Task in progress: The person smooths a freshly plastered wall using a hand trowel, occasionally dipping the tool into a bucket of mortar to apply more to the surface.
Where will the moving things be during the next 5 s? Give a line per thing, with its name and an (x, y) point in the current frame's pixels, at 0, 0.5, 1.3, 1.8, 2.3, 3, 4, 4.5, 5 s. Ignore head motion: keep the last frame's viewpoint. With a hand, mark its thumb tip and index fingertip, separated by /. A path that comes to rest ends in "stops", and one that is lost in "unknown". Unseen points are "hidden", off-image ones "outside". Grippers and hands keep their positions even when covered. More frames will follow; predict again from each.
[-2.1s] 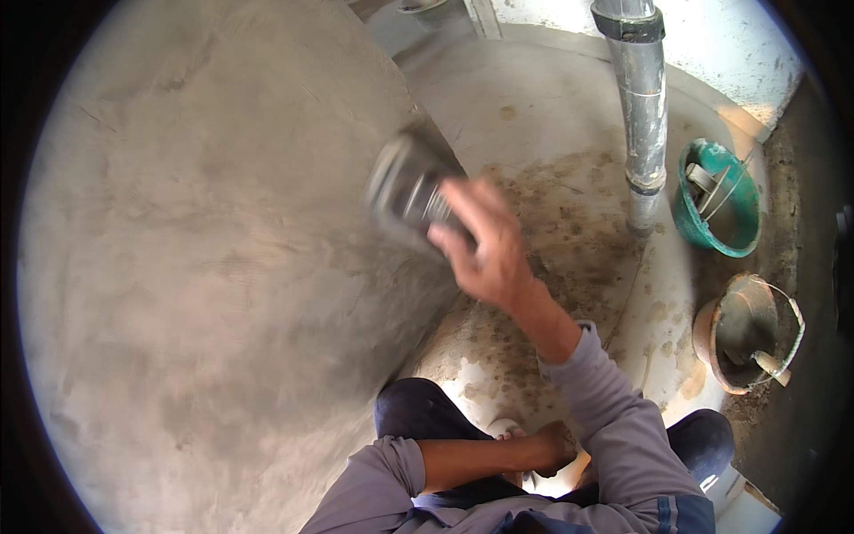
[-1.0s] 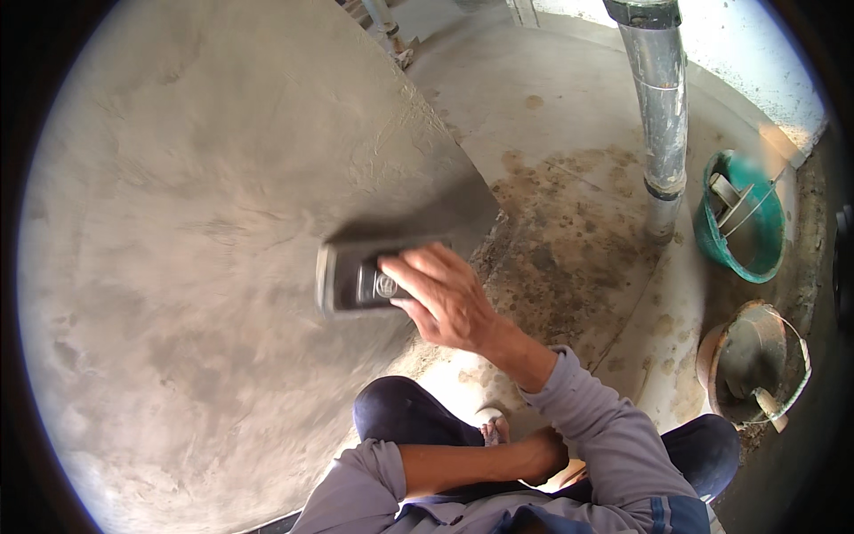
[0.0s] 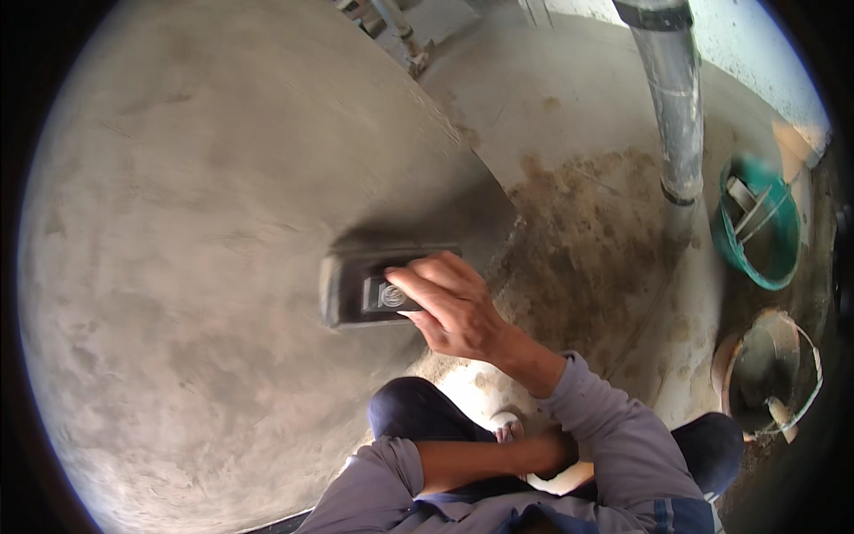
black rectangular plastering float: (390, 287) (367, 251) (355, 82) (283, 73) (449, 238) (429, 166) (415, 226) (820, 382) (747, 228)
left hand: (549, 463)/(554, 458) (552, 459)/(556, 457) (573, 433)/(582, 431) (575, 441)/(581, 439) (564, 441)/(575, 437) (560, 440)/(561, 439) (548, 493)/(578, 485) (541, 445)/(560, 425) (164, 378)/(98, 374)
right hand: (410, 286)/(408, 247) (396, 270)/(390, 217) (397, 85)/(404, 14) (292, 41)/outside (464, 223)/(473, 176) (476, 159)/(503, 98) (467, 235)/(351, 121) (812, 312)/(806, 285) (744, 217)/(743, 202)

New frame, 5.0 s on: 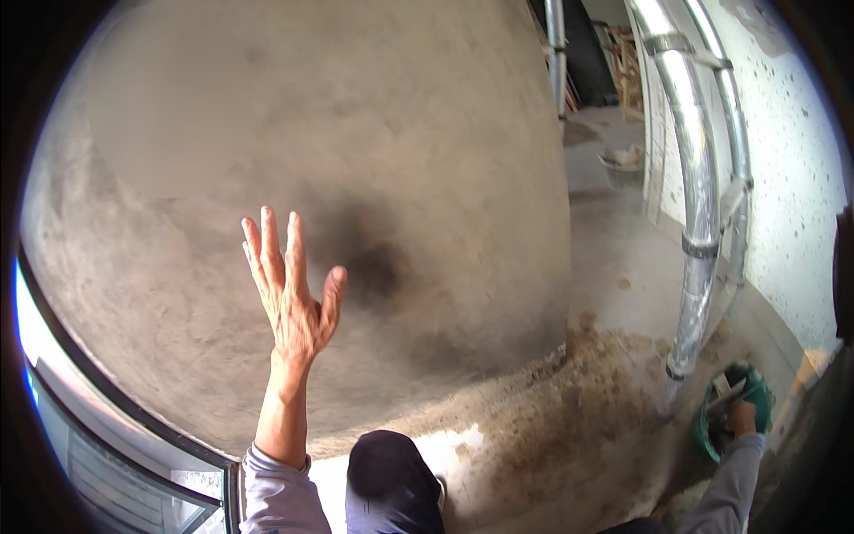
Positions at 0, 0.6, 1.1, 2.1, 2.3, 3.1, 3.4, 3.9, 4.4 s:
black rectangular plastering float: (722, 425) (736, 423) (596, 507) outside (589, 516) (738, 432) (736, 420) (770, 441) (681, 378)
left hand: (348, 268)/(305, 217) (403, 291)/(370, 237) (479, 465)/(505, 448) (473, 466)/(498, 453) (473, 466)/(496, 454) (493, 469)/(504, 458) (495, 472)/(506, 460) (483, 483)/(505, 474) (457, 491)/(484, 477)
right hand: (727, 425)/(733, 414) (764, 378)/(775, 352) (685, 496)/(686, 492) outside (600, 532)/(597, 520) (728, 436)/(734, 438) (737, 429)/(745, 432) (772, 447)/(786, 440) (705, 358)/(739, 321)

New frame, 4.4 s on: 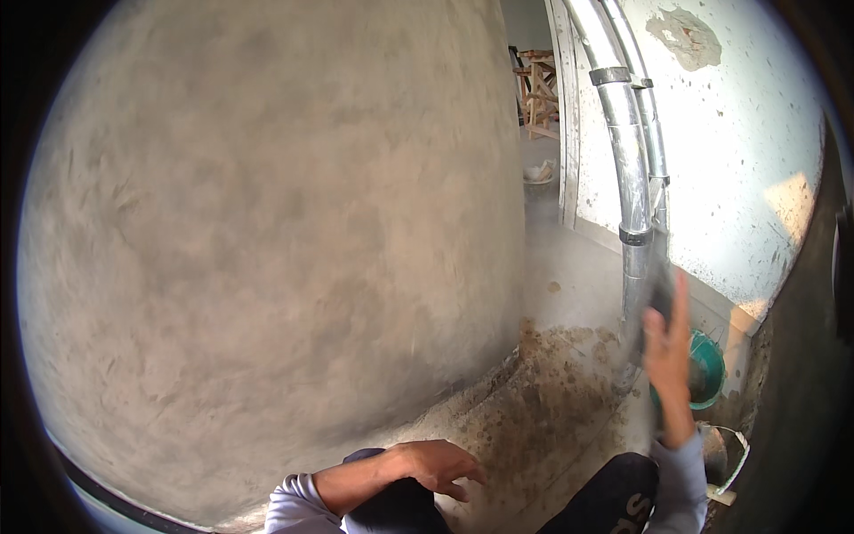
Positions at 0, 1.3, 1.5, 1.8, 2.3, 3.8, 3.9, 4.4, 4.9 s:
black rectangular plastering float: (659, 320) (471, 112) (481, 77) (486, 186) (492, 121) (453, 77) outside (426, 107) (425, 291)
left hand: (465, 498)/(483, 479) (441, 491)/(455, 476) (442, 486)/(454, 470) (446, 487)/(458, 472) (444, 487)/(455, 472) (439, 470)/(466, 451) (408, 458)/(440, 433) (163, 302)/(148, 260) (177, 278)/(164, 243)
right hand: (662, 311)/(683, 275) (468, 107)/(478, 61) (476, 75)/(486, 37) (491, 186)/(512, 145) (494, 126)/(515, 90) (430, 69)/(431, 19) outside (416, 108)/(414, 59) (434, 297)/(434, 263)

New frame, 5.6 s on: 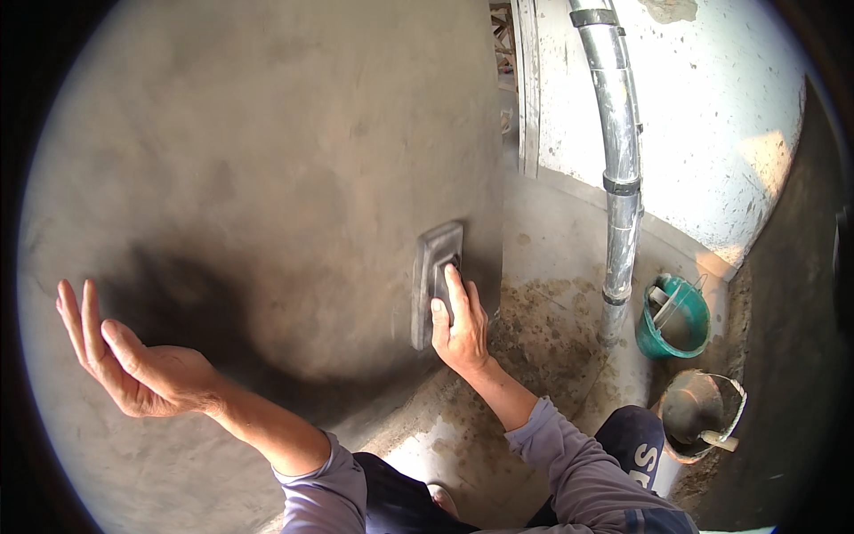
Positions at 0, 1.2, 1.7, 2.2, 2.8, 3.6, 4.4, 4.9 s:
black rectangular plastering float: (439, 284) (444, 86) (400, 8) (461, 219) hidden hidden (456, 166) (456, 197)
left hand: (103, 329)/(90, 281) (125, 325)/(107, 277) (132, 318)/(119, 268) (147, 276)/(138, 230) (126, 302)/(114, 252) (545, 509)/(570, 489) (506, 515)/(513, 502) (510, 523)/(511, 516)
right hand: (437, 291)/(446, 254) (454, 67)/(464, 18) (391, 6)/outside (451, 228)/(479, 188) outside (459, 22)/outside (487, 187)/(480, 165) (500, 215)/(493, 196)

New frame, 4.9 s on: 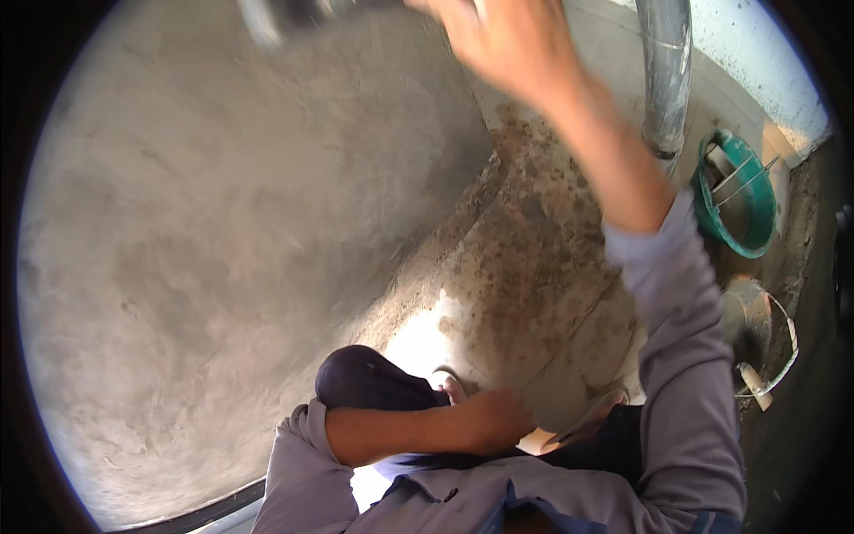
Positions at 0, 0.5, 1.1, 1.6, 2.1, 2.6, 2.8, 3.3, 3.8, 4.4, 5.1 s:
black rectangular plastering float: (318, 13) (451, 243) (431, 180) (461, 186) (516, 160) (750, 370) (725, 352) (704, 340) (713, 360) (547, 232) (468, 190)
left hand: (508, 441)/(511, 431) (501, 449)/(508, 434) (485, 444)/(481, 438) (482, 441)/(479, 434) (502, 437)/(502, 432) (513, 421)/(522, 412) (497, 402)/(502, 395) (506, 407)/(510, 403) (490, 406)/(498, 405) (480, 429)/(484, 426) (494, 441)/(503, 437)
right hand: (421, 14)/outside (462, 246)/(466, 227) (423, 184)/(442, 170) (466, 181)/(477, 178) (510, 122)/(488, 67) (761, 346)/(759, 339) (740, 341)/(730, 335) (721, 327)/(714, 323) (734, 362)/(723, 358) (548, 246)/(566, 212) (468, 211)/(483, 187)

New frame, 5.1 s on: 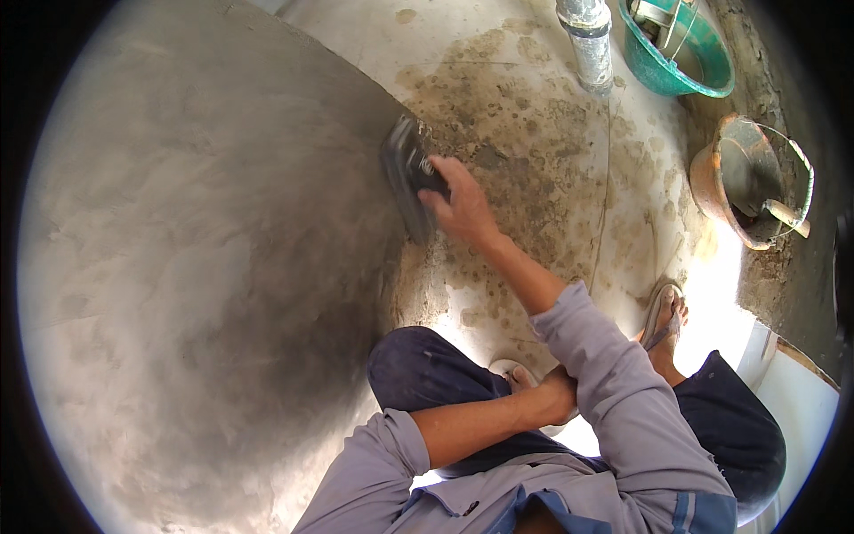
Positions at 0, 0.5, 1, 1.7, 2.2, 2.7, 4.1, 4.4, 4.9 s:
black rectangular plastering float: (412, 178) (418, 171) (420, 167) (423, 214) (424, 219) (418, 228) (414, 172) (350, 150) (726, 34)
left hand: (577, 400)/(583, 391) (586, 397)/(600, 377) (567, 412)/(570, 408) (564, 411)/(561, 407) (569, 415)/(570, 413) (566, 418)/(562, 416) (562, 405)/(561, 396) (559, 408)/(558, 398) (597, 388)/(603, 376)
right hand: (425, 198)/(426, 165) (424, 170)/(436, 138) (427, 170)/(439, 126) (428, 209)/(431, 165) (436, 220)/(431, 177) (432, 233)/(424, 189) (421, 159)/(416, 156) (348, 142)/(358, 131) unknown

